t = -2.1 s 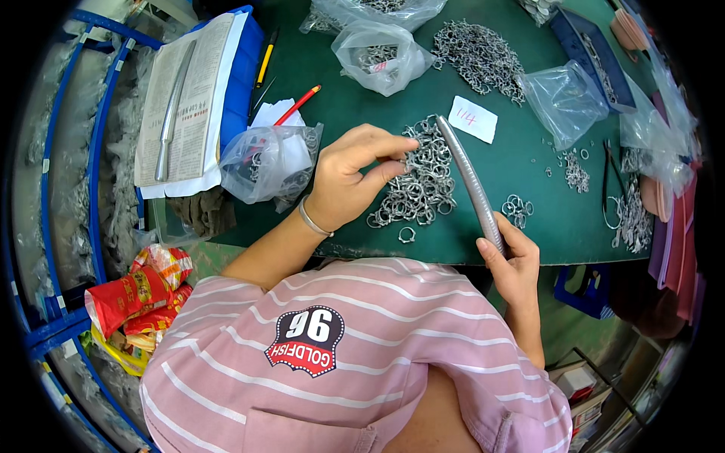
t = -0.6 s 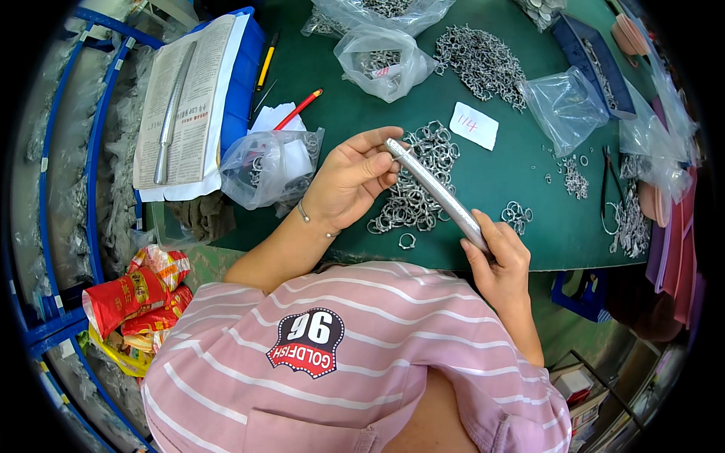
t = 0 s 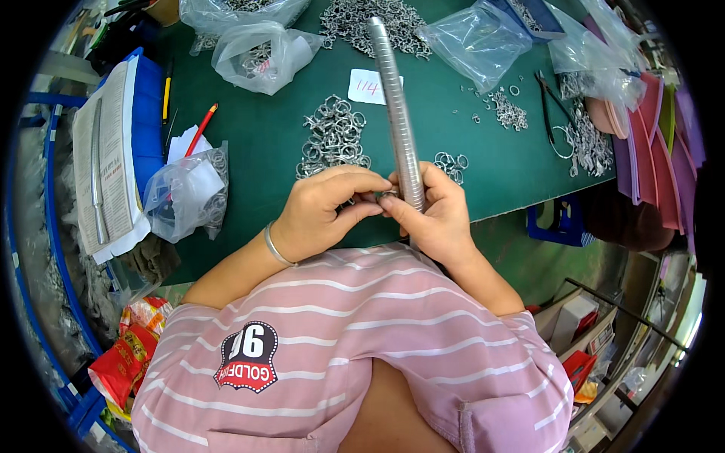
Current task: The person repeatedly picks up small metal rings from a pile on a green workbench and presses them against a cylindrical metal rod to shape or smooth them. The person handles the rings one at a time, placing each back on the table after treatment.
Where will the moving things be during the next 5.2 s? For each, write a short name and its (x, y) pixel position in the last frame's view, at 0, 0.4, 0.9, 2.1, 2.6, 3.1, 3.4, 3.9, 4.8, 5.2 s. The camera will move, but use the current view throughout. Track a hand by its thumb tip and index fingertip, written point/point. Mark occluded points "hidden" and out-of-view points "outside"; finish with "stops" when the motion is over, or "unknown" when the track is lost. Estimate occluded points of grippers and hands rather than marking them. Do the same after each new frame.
tapered metal ring mandrel: (400, 122) (490, 128) (486, 123) (433, 139) (420, 144) (415, 147) (403, 148) (373, 152) (374, 150) (353, 171)
small silver ring: (383, 197) (466, 162) stops
small silver ring: hidden (311, 121) (316, 143) (288, 132) (291, 122) (287, 121) (287, 123) (283, 124) (285, 126) (290, 143)
left hand: (372, 207)/(381, 180) (296, 131)/(298, 114) (307, 150)/(302, 139) (267, 127)/(292, 112) (271, 122)/(287, 126) (273, 124)/(284, 128) (270, 124)/(283, 127) (259, 117)/(287, 109) (260, 114)/(287, 117) (311, 155)/(304, 110)
right hand: (385, 200)/(393, 181) (471, 169)/(473, 162) (460, 178)/(464, 171) (425, 204)/(429, 194) (418, 210)/(422, 201) (414, 213)/(418, 204) (402, 212)/(409, 200) (405, 202)/(402, 177) (406, 200)/(403, 175) (398, 209)/(392, 177)

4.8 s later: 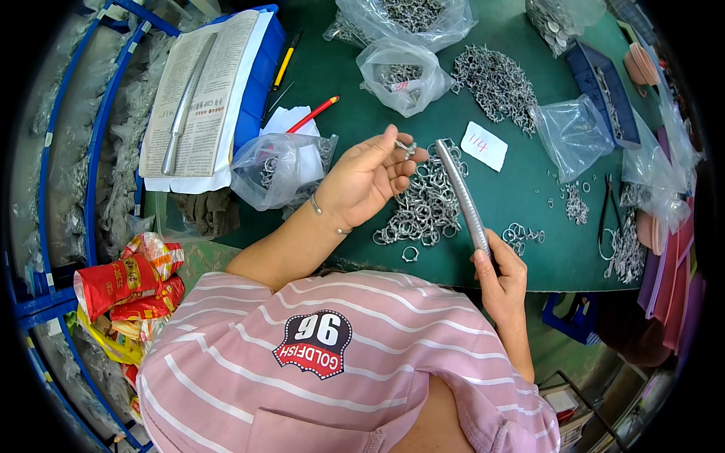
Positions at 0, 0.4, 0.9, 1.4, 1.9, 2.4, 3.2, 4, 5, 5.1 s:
tapered metal ring mandrel: (466, 199) (444, 211) (421, 208) (454, 203) (486, 207) (487, 204) (475, 205) (436, 198) (479, 214) (480, 213)
small silver ring: (406, 148) (403, 165) (435, 218) (464, 213) (401, 94) hidden hidden hidden hidden hidden
small silver ring: hidden hidden hidden hidden hidden (422, 162) (423, 161) (442, 203) hidden hidden
left hand: (386, 128)/(409, 141) (419, 184)/(424, 141) (430, 242)/(441, 206) (456, 231)/(469, 200) (395, 104)/(393, 83) (416, 162)/(420, 160) (406, 149)/(425, 146) (436, 211)/(445, 179) (368, 191)/(370, 181) (381, 196)/(385, 185)
right hand: (477, 252)/(480, 230) (469, 257)/(475, 229) (457, 255)/(467, 224) (474, 256)/(488, 225) (491, 260)/(494, 237) (492, 257)/(497, 235) (482, 259)/(487, 237) (463, 250)/(476, 221) (485, 268)/(495, 244) (485, 269)/(496, 246)

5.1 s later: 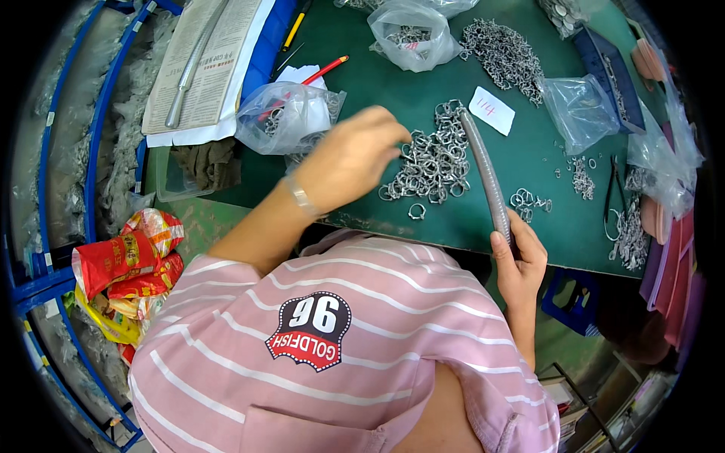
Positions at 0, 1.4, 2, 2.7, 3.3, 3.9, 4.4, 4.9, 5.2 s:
tapered metal ring mandrel: (488, 176) (480, 177) (445, 177) (441, 177) (470, 175) (473, 174) (470, 173) (466, 172) (476, 163)
small silver ring: hidden (420, 133) (429, 156) (375, 113) hidden hidden hidden hidden hidden
left hand: (389, 150)/(394, 139) (401, 121)/(417, 118) (423, 167)/(435, 147) (380, 135)/(379, 102) (394, 154)/(396, 144) (403, 126)/(414, 133) (404, 127)/(418, 119) (403, 137)/(415, 130) (406, 141)/(418, 135)
right hand: (494, 233)/(504, 210) (486, 228)/(496, 205) (470, 226)/(479, 197) (468, 230)/(476, 199) (482, 225)/(493, 198) (485, 224)/(495, 199) unknown

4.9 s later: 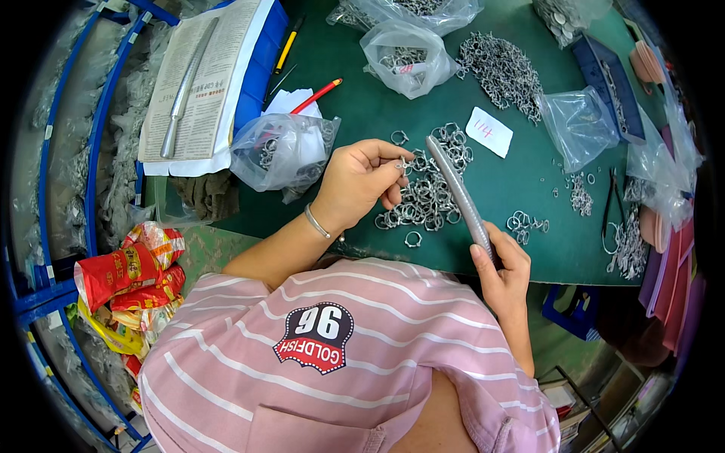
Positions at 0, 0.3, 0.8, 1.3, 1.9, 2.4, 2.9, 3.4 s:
tapered metal ring mandrel: (462, 197) (473, 187) (480, 154) (506, 158) (557, 173) (572, 190) (516, 179) (517, 164)
small silver ring: (402, 166) (407, 170) (446, 204) (450, 209) (500, 210) (543, 225) hidden hidden
small silver ring: (399, 137) (399, 137) (399, 137) (399, 137) (399, 137) (398, 136) (440, 168) (444, 186)
left hand: (398, 165)/(411, 156) (401, 169)/(413, 162) (438, 203)/(444, 196) (438, 210)/(444, 203) (420, 186)/(429, 177) (396, 134)/(401, 124) (428, 173)/(434, 165) (439, 173)/(445, 187)
right hand: (474, 246)/(483, 223) (473, 243)/(480, 220) (446, 216)/(465, 181) (458, 216)/(483, 183) (508, 218)/(533, 197) (544, 227)/(556, 215) (480, 227)/(498, 201) (468, 216)/(492, 186)

